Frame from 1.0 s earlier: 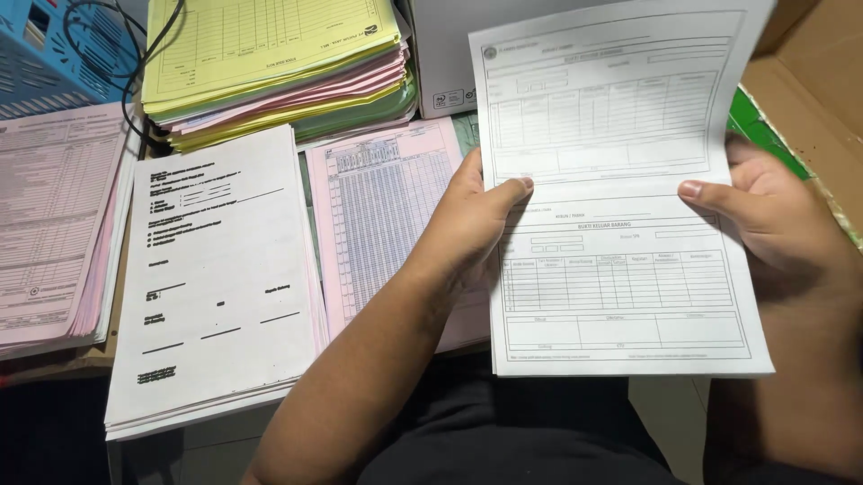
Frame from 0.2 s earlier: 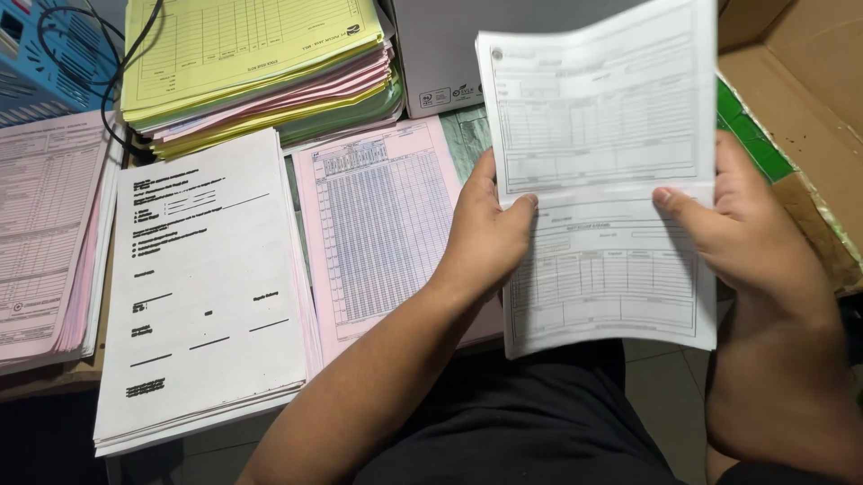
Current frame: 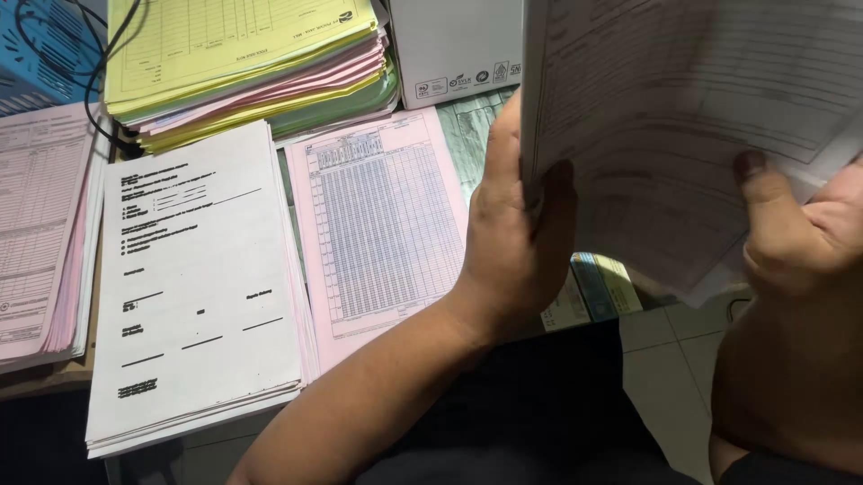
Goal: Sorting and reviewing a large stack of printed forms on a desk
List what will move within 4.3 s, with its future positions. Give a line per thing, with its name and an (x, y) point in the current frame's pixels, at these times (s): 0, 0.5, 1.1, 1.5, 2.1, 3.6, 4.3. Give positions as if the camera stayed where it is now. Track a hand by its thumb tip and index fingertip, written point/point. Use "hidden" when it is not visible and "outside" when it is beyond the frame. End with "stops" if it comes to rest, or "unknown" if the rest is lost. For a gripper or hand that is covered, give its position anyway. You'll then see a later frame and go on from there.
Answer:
stack of white table forms: hidden hidden (535, 183) (518, 207) (503, 213) (487, 228) (487, 228)
left hand: (570, 160)/(537, 83) (543, 134)/(540, 109) (568, 210)/(483, 112) (538, 368)/(556, 299) (465, 394)/(481, 344) (442, 397)/(450, 339) (332, 447)/(317, 442)
right hand: (740, 157)/(770, 126) (717, 145)/(820, 84) (644, 151)/(652, 100) (614, 175)/(613, 133) (619, 170)/(611, 132) (626, 160)/(620, 117) (560, 252)/(537, 201)

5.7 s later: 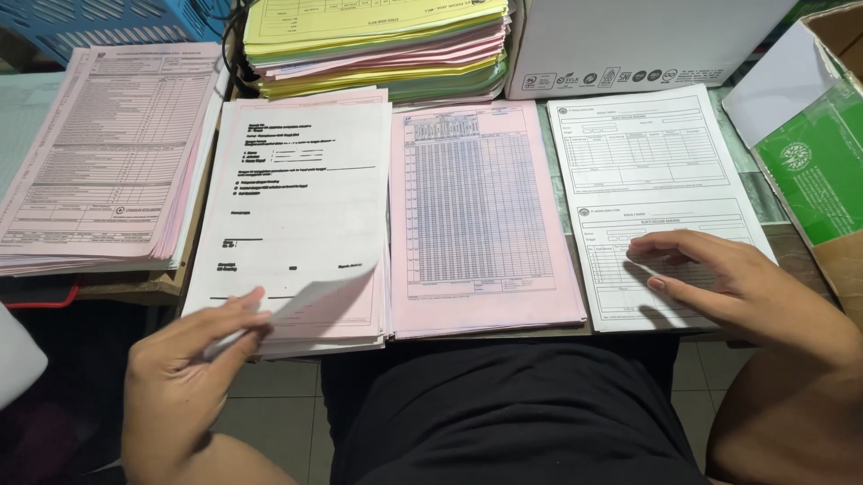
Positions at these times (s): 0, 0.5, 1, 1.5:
white sheet with bold black text: (297, 222) (487, 178) (646, 194) (657, 194)
left hand: (257, 336)/(262, 323) (502, 344)/(517, 340) (503, 316)/(467, 261) (502, 316)/(484, 248)
right hand: (652, 284)/(629, 259) (559, 320)/(553, 316) (796, 264)/(785, 245) (789, 288)/(745, 259)

